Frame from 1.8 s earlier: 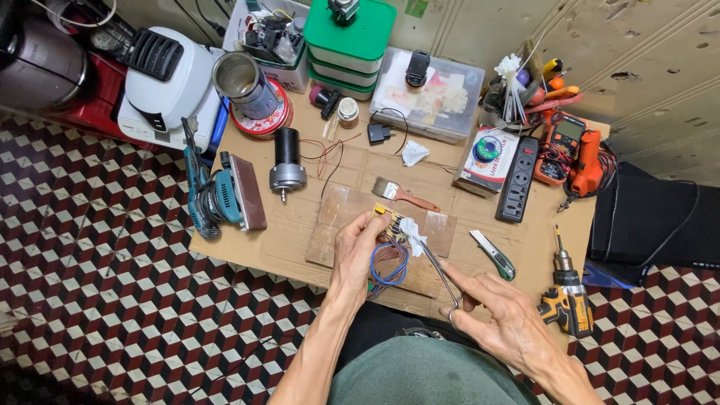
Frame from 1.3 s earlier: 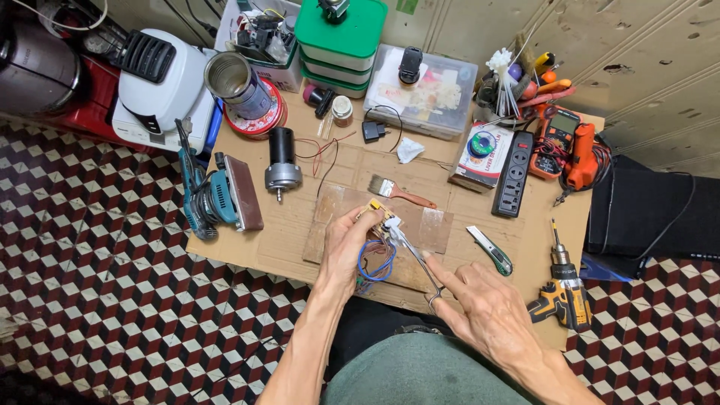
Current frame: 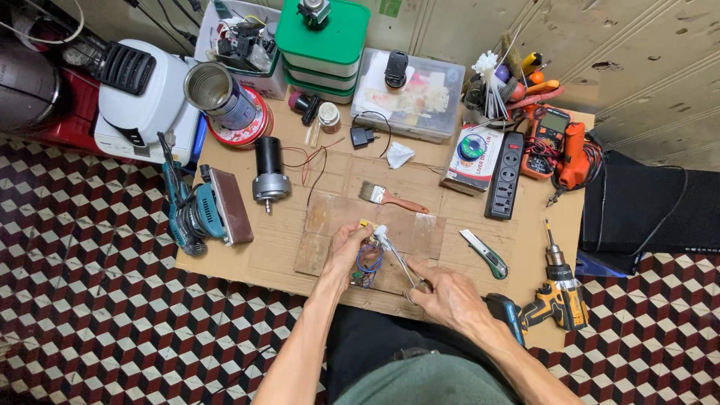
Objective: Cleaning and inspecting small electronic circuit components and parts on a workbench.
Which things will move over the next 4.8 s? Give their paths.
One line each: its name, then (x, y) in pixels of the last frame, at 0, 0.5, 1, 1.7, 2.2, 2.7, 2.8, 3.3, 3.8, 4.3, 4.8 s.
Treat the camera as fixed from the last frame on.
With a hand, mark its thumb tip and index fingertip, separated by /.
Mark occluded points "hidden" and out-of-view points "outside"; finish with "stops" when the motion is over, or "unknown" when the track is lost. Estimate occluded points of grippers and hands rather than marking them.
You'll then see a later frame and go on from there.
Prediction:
small circuit board with wires: (370, 234) (364, 221) (365, 217) (362, 206) (346, 200) (366, 182) (362, 196) (373, 221) stops
steel ring-handled forceps: (403, 266) (402, 250) (404, 252) (424, 171) (426, 226) (400, 226) (401, 236) (401, 262) (413, 257) (402, 255) (413, 253)
small white tissue wad: (381, 234) (387, 221) (392, 222) (414, 154) (403, 198) hidden hidden hidden hidden hidden hidden
larger white tissue piece: (399, 154) (399, 154) (399, 154) (403, 153) (385, 192) (382, 197) (385, 205) (387, 229) stops
left hand: (367, 222)/(368, 220) (362, 219)/(345, 207) (371, 244)/(357, 211) (366, 220)/(357, 209) (350, 217)/(344, 202) (361, 212)/(361, 185) (353, 224)/(354, 194) (354, 251)/(365, 218) (382, 250)/(372, 221) (375, 241)/(369, 211) (380, 250)/(369, 210)
right hand: (413, 293)/(408, 255) (401, 276)/(403, 243) (401, 277)/(407, 246) (426, 191)/(429, 169) (431, 257)/(421, 230) (403, 243)/(410, 229) (402, 256)/(411, 245) (403, 282)/(407, 265) (418, 281)/(415, 248) (410, 276)/(405, 246) (422, 274)/(413, 247)

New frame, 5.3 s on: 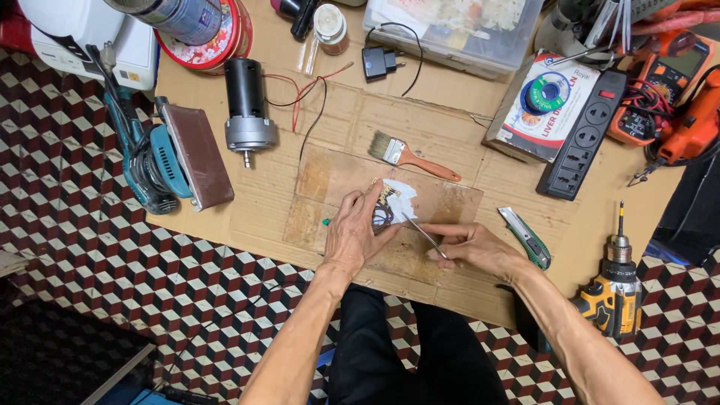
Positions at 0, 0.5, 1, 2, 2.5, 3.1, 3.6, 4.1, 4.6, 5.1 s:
steel ring-handled forceps: (426, 236) (422, 230) (421, 233) (426, 230) (424, 229) (421, 221) (419, 224) (429, 231) (414, 232) (412, 216)
left hand: (398, 229)/(378, 179) (387, 227)/(380, 178) (386, 223)/(378, 176) (394, 222)/(383, 180) (393, 218)/(388, 201) (392, 221)/(386, 199) (390, 224)/(378, 177) (385, 222)/(376, 177) stops
right hand: (438, 254)/(421, 229) (429, 257)/(415, 219) (426, 260)/(415, 219) (432, 249)/(418, 213) (434, 254)/(425, 215) (437, 251)/(434, 215) (435, 249)/(430, 215) (431, 260)/(432, 217) (420, 259)/(419, 216) (431, 247)/(417, 210)

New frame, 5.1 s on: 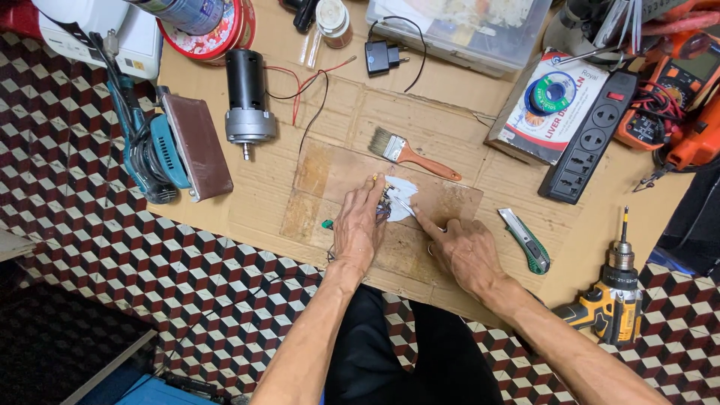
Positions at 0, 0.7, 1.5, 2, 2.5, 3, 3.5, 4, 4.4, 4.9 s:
steel ring-handled forceps: (412, 213) (410, 215) (401, 240) (406, 233) (401, 233) (410, 234) (434, 227) (421, 229) (409, 223) (404, 238)
right hand: (430, 245)/(417, 207) (426, 243)/(417, 204) (398, 267)/(409, 223) (402, 258)/(414, 215) (398, 260)/(407, 215) (414, 260)/(417, 217) (439, 257)/(439, 214) (434, 253)/(420, 217) (429, 246)/(408, 219) (408, 264)/(403, 226)

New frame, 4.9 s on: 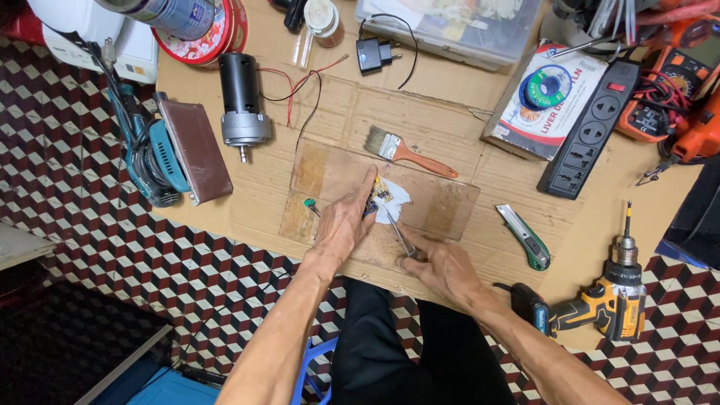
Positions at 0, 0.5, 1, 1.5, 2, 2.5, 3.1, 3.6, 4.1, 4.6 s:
small circuit board with wires: (380, 190) (380, 189) (386, 193) (384, 192) (381, 186) (380, 189) (377, 188) (372, 185) (362, 173) (362, 173)
steel ring-handled forceps: (401, 236) (404, 226) (414, 227) (417, 234) (408, 222) (414, 225) (465, 147) (475, 148) (490, 151) (490, 151)
holder full of hand tools and zip ties: (608, 23) (608, 23) (608, 23) (608, 23) (608, 23) (608, 23) (608, 23) (608, 23) (608, 23) outside
left hand: (373, 217)/(370, 165) (377, 215)/(371, 166) (382, 212)/(369, 167) (381, 214)/(368, 167) (382, 212)/(366, 167) (387, 205)/(367, 169) (383, 203)/(366, 167) (387, 200)/(367, 163) (515, 146)/(487, 94) (676, 8)/outside
right hand: (405, 262)/(400, 225) (415, 258)/(406, 221) (427, 255)/(416, 223) (418, 266)/(419, 224) (418, 252)/(412, 217) (422, 253)/(421, 215) (452, 183)/(490, 175) (508, 175)/(507, 177) outside outside

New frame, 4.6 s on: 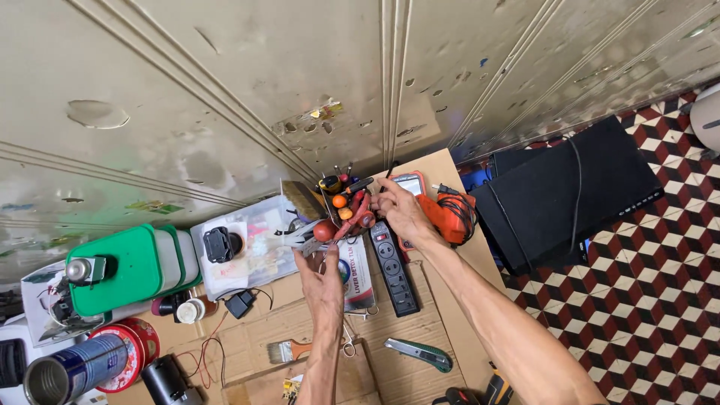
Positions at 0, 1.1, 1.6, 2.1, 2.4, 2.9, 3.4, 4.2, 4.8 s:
orange soldering gun: (450, 216) (450, 216) (450, 216) (450, 216) (450, 216) (450, 216) (450, 216) (462, 269) (456, 302)
holder full of hand tools and zip ties: (338, 219) (326, 227) (328, 224) (328, 226) (329, 228) (319, 228) (309, 235) (338, 242) (338, 242)
left hand: (333, 249)/(296, 245) (294, 252)/(295, 241) (298, 252)/(297, 243) (298, 251)/(300, 238) (291, 241)/(294, 231) (287, 197)/(295, 186) (277, 208)/(285, 205) (308, 264)/(292, 252) (343, 244)/(296, 235)
right hand: (382, 200)/(378, 180) (375, 208)/(373, 188) (373, 195)/(367, 189) (357, 178)/(357, 173) (359, 196)/(357, 193) (361, 242)/(366, 228) (446, 243)/(453, 224) (493, 289)/(489, 288) (411, 299)/(412, 318)

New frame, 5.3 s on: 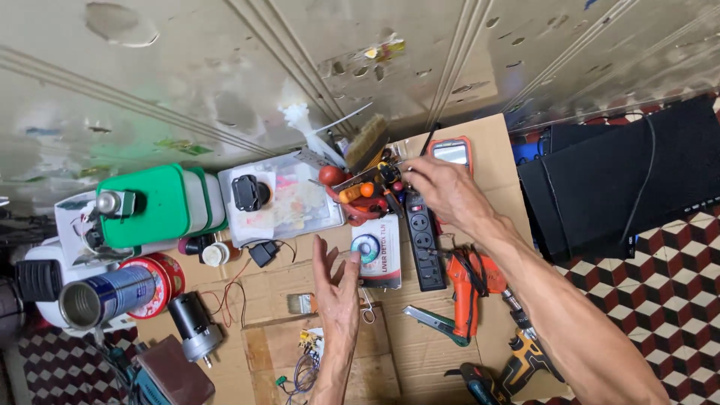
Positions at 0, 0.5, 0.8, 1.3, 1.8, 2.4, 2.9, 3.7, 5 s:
small white tissue wad: hidden hidden hidden hidden hidden (336, 397) (326, 400) outside outside
long metal tweezers: hidden (389, 354) (370, 391) (335, 359) (351, 347) (371, 365) (364, 372) (369, 379) outside
left hand: (354, 258)/(314, 237) (376, 364)/(402, 345) (345, 390)/(367, 372) (291, 402)/(293, 387) outside/(341, 399) outside outside outside outside/(300, 404)
right hand: (408, 181)/(403, 169) (422, 342)/(421, 335) (367, 396)/(363, 382) (333, 363)/(334, 357) (345, 350)/(345, 345) (378, 362)/(374, 357) (372, 369)/(368, 364) (375, 374)/(370, 374) outside/(351, 399)

